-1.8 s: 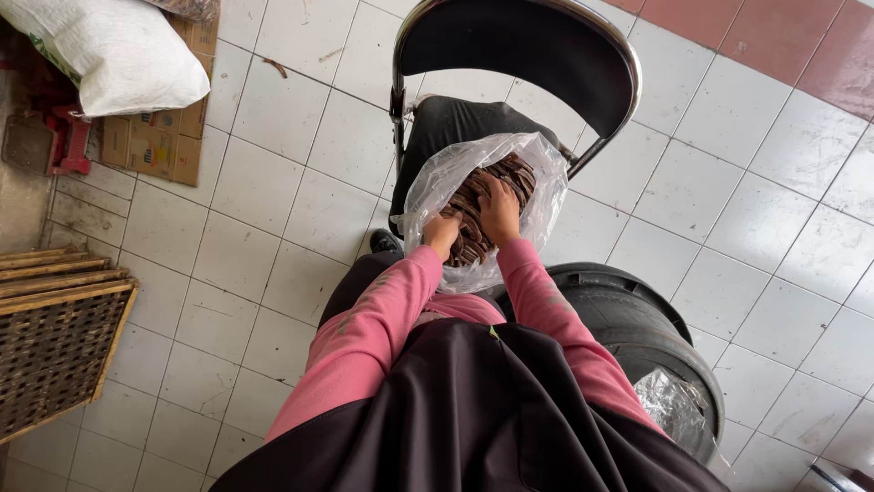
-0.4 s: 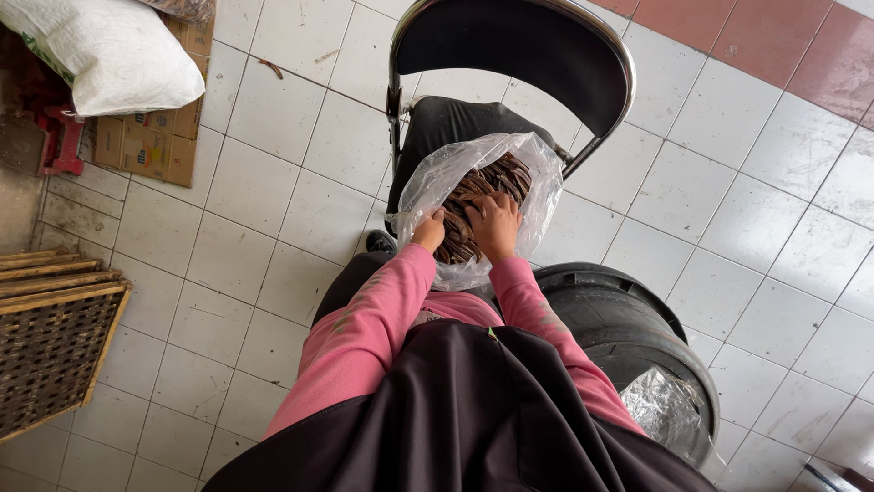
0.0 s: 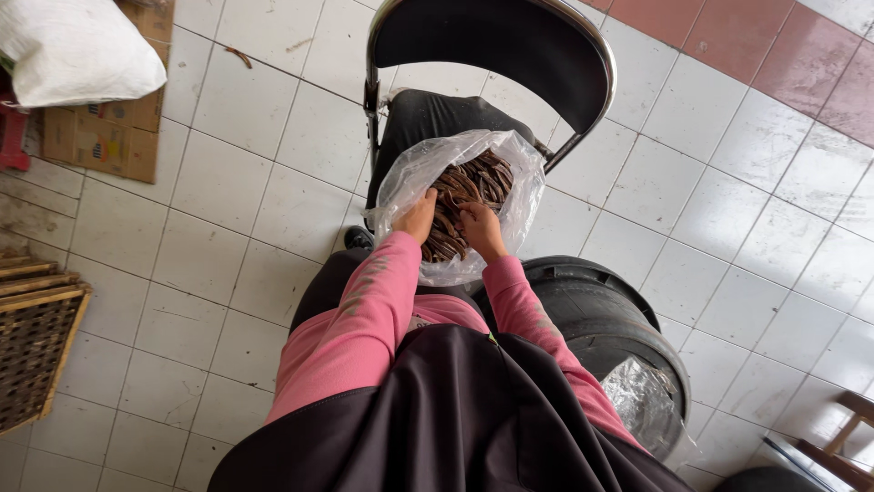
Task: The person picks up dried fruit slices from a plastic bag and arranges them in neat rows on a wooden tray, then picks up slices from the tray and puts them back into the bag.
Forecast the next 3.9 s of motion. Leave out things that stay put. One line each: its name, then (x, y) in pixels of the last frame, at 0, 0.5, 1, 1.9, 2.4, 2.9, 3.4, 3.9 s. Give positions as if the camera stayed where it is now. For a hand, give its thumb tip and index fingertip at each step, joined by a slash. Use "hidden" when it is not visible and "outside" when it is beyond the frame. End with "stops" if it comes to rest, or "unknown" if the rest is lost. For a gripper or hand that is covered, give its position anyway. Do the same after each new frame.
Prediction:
left hand: (425, 207)/(431, 195) (441, 191)/(440, 185) (431, 206)/(431, 191) (427, 216)/(430, 214) (429, 204)/(436, 202) (430, 208)/(435, 186) (436, 208)/(427, 184) (465, 217)/(460, 183)
right hand: (462, 213)/(459, 208) (457, 212)/(457, 202) (458, 202)/(462, 194) (463, 207)/(464, 202) (441, 225)/(448, 208) (457, 214)/(457, 207) (455, 220)/(455, 210) (499, 239)/(505, 231)

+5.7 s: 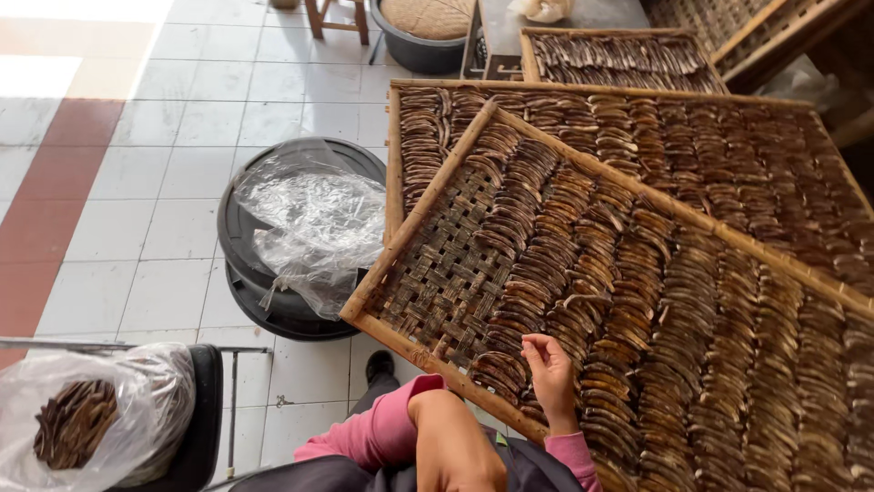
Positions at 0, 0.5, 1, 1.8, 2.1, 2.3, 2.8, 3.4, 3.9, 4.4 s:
right hand: (527, 346)/(523, 341) (499, 325)/(497, 321) (472, 250)/(472, 248) (480, 254)/(480, 254) (465, 240)/(466, 240) (479, 201)/(479, 203) (536, 127)/(537, 118) (515, 117)/(505, 106) (504, 125)/(495, 113) (501, 124)/(495, 114)

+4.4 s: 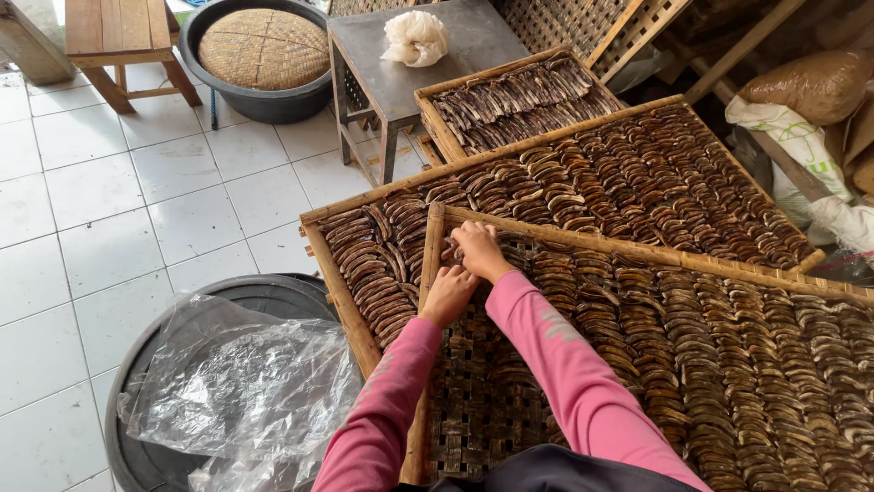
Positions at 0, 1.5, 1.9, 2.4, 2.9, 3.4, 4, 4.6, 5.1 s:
bunch of dried banana slices: (456, 254) outside outside outside outside outside outside outside outside
left hand: (467, 287)/(475, 279) outside outside outside outside outside outside outside outside
right hand: (468, 249)/(457, 241) outside outside outside outside outside outside outside outside

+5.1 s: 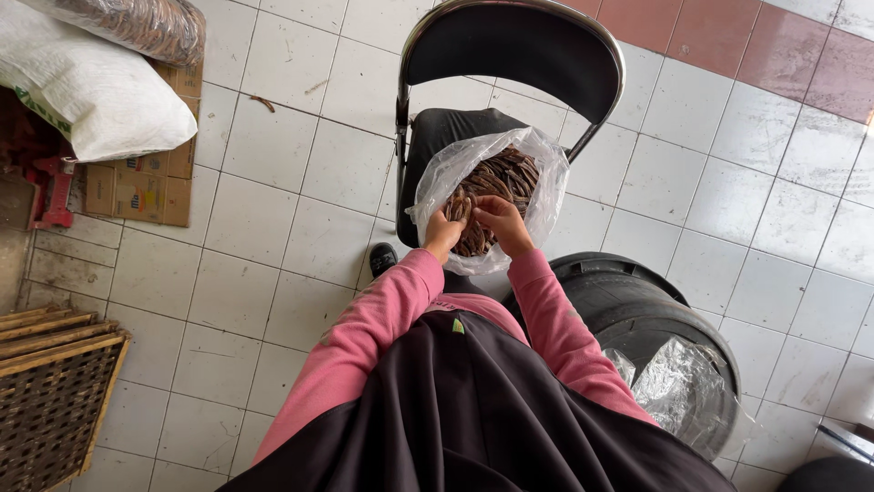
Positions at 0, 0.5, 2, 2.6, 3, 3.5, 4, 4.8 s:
bunch of dried banana slices: (456, 208) (450, 206) (446, 210) (447, 211) (439, 209) stops
left hand: (464, 220)/(458, 207) (459, 216)/(449, 206) (450, 215)/(442, 207) (456, 216)/(448, 211) (444, 212)/(439, 210) stops
right hand: (478, 209)/(474, 201) (466, 231)/(473, 224) (462, 208)/(463, 203) (464, 209)/(459, 208) (460, 218)/(457, 210) (457, 211)/(455, 212) (462, 226)/(472, 223) (482, 205)/(482, 199)

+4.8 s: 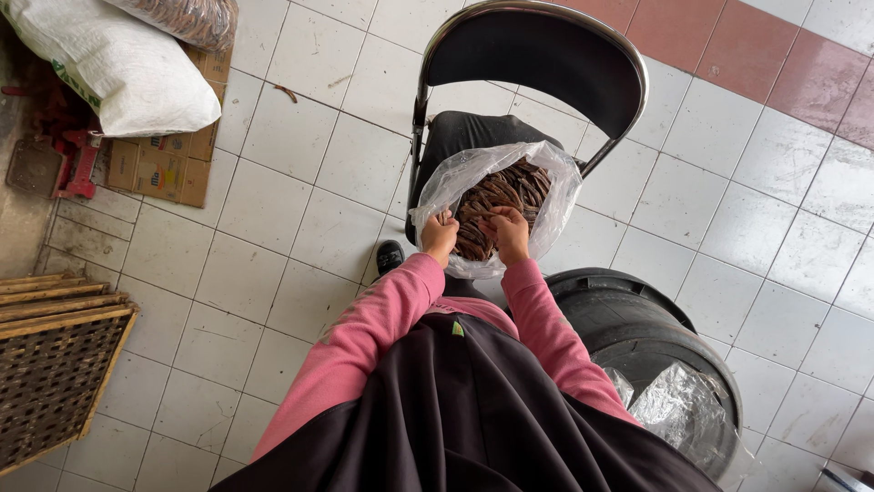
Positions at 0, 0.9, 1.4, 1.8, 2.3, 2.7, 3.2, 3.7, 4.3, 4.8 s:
left hand: (455, 223)/(450, 214) (460, 223)/(450, 214) (458, 223)/(449, 209) (465, 223)/(457, 207) (460, 231)/(459, 213) (457, 239)/(458, 222) (486, 254)/(493, 240) (439, 437)/(457, 440) outside outside
right hand: (493, 215)/(493, 208) (492, 210)/(497, 205) (483, 233)/(487, 228) (481, 214)/(479, 206) (488, 217)/(496, 213) (477, 220)/(485, 216) (503, 266)/(505, 257) (444, 453)/(453, 453) outside outside

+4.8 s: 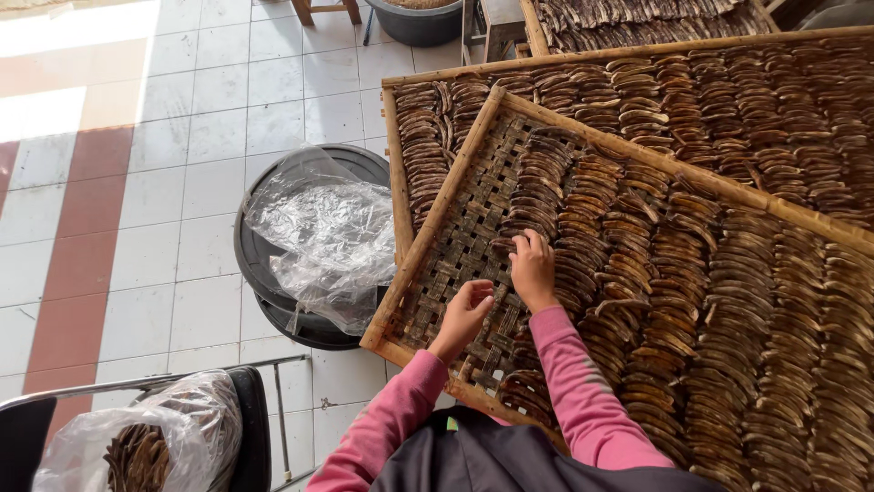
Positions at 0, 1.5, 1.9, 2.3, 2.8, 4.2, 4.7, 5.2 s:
bunch of dried banana slices: (542, 169) (542, 169) (531, 167) (529, 167) (530, 165) (484, 121) (347, 281) (231, 442)
small bunch of dried banana slices: (516, 239) (516, 239) (516, 239) (509, 227) (512, 226) (515, 201) (402, 231) (280, 390)
left hand: (491, 298)/(490, 283) (534, 133)/(540, 111) (535, 133)/(542, 128) (528, 141)/(539, 133) (530, 142)/(541, 137) (484, 128)/(489, 112) (333, 263)/(343, 257) (239, 417)/(243, 405)
right hand: (511, 251)/(516, 236) (496, 251)/(502, 240) (510, 230)/(518, 209) (515, 223)/(514, 206) (517, 220)/(516, 200) (510, 213)/(508, 196) (382, 246)/(382, 239) (247, 415)/(240, 406)

